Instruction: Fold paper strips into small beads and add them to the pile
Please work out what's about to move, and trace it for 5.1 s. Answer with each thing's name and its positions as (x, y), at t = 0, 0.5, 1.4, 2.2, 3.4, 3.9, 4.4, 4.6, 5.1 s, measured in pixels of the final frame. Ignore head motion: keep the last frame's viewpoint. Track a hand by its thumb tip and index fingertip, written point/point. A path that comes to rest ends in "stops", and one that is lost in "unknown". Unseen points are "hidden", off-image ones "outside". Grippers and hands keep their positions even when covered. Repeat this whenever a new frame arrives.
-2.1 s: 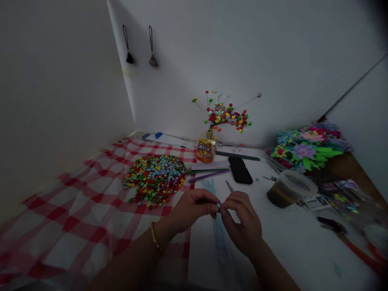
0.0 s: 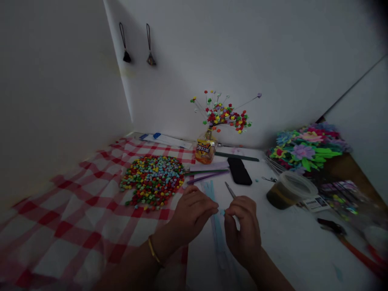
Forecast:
left hand: (216, 209)/(220, 211) (212, 211)/(219, 211) (218, 213)/(222, 209) (220, 216)/(220, 212) (155, 161)/(153, 162) (197, 187)/(199, 184) (206, 210)/(213, 201) (208, 216)/(214, 205) (207, 207)/(214, 200)
right hand: (229, 213)/(226, 214) (224, 213)/(222, 215) (224, 206)/(222, 212) (224, 213)/(221, 215) (217, 206)/(220, 212) (216, 207)/(218, 213) (221, 204)/(223, 214) (224, 201)/(227, 212) (217, 198)/(218, 209)

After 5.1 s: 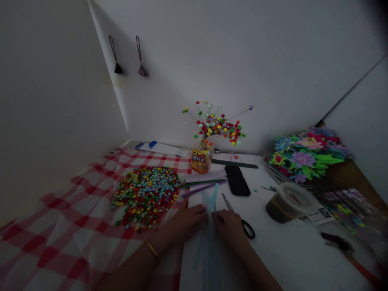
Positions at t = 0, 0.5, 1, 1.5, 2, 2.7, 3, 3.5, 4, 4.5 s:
light blue paper strip: (210, 217) (199, 218) (187, 235) (193, 229) (200, 221) (201, 220) (201, 220) (200, 225) (198, 234) (198, 233)
left hand: (202, 225)/(210, 216) (204, 214)/(206, 218) (198, 225)/(197, 235) (199, 223)/(204, 225) (199, 220)/(200, 229) (204, 220)/(203, 230) (202, 216)/(197, 225) (203, 224)/(202, 230) (203, 230)/(202, 238) (202, 228)/(202, 236)
right hand: (213, 214)/(214, 225) (197, 231)/(200, 247) (214, 216)/(211, 207) (211, 214)/(210, 213) (202, 226)/(201, 233) (204, 227)/(202, 213) (206, 222)/(205, 217) (209, 224)/(206, 219) (210, 229)/(206, 227) (210, 230)/(204, 227)

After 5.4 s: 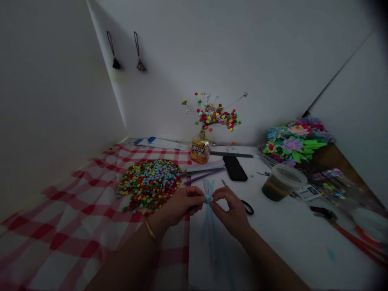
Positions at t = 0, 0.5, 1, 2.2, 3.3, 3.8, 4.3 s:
right hand: (213, 202)/(213, 201) (210, 202)/(212, 205) (219, 197)/(221, 199) (213, 200)/(215, 202) (207, 203)/(210, 206) (212, 198)/(211, 200) (210, 200)/(212, 203)

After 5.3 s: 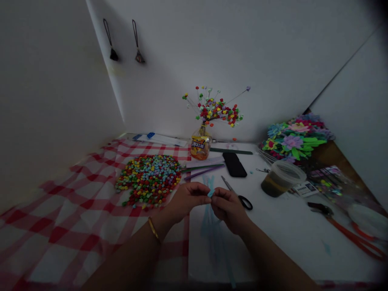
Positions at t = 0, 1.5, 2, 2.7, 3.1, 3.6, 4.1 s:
left hand: (212, 201)/(209, 193) (210, 198)/(208, 197) (209, 197)/(208, 198) (208, 195)/(206, 196) (208, 197)/(207, 197) (209, 199)/(208, 199) (208, 194)/(208, 198)

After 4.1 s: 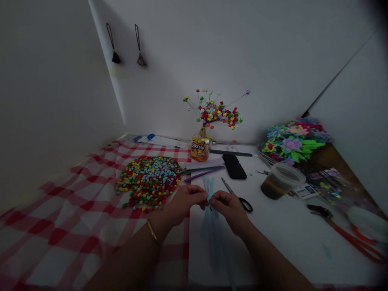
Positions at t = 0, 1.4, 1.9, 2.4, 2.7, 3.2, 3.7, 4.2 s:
light blue paper strip: (210, 200) (209, 200) (208, 199) (216, 214) (219, 204) (226, 193) (226, 195) (230, 195)
left hand: (208, 196)/(209, 200) (209, 200)/(210, 202) (206, 194)/(205, 198) (210, 204)/(210, 208) (214, 203)/(213, 199) (212, 203)/(212, 200) (212, 202)/(211, 198) (212, 200)/(210, 200)
right hand: (209, 200)/(213, 205) (213, 204)/(209, 202) (216, 198)/(211, 193) (212, 200)/(212, 202) (214, 195)/(216, 201) (214, 200)/(214, 204) (215, 197)/(217, 201) (215, 197)/(217, 200)

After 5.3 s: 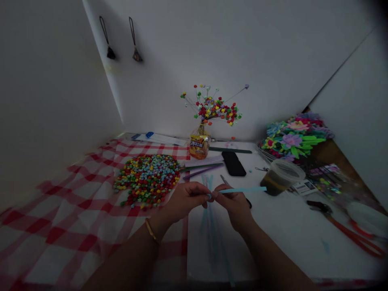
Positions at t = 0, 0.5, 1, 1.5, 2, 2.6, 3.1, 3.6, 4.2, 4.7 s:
light blue paper strip: (234, 191) (223, 189) (233, 216) (218, 207) (223, 215) (217, 206) (218, 206) (215, 206) (206, 197) (218, 214)
left hand: (212, 198)/(211, 196) (211, 196)/(207, 191) (208, 193)/(207, 199) (206, 192)/(204, 196) (208, 195)/(206, 198) (211, 198)/(212, 192) (210, 197)/(211, 193) (207, 195)/(206, 199) (202, 189)/(199, 193) (207, 203)/(205, 204)
right hand: (213, 192)/(214, 197) (211, 196)/(211, 192) (214, 197)/(209, 195) (212, 196)/(210, 195) (212, 195)/(212, 199) (211, 196)/(213, 201) (211, 196)/(214, 201) (210, 197)/(212, 203) (212, 197)/(210, 189) (210, 199)/(209, 202)

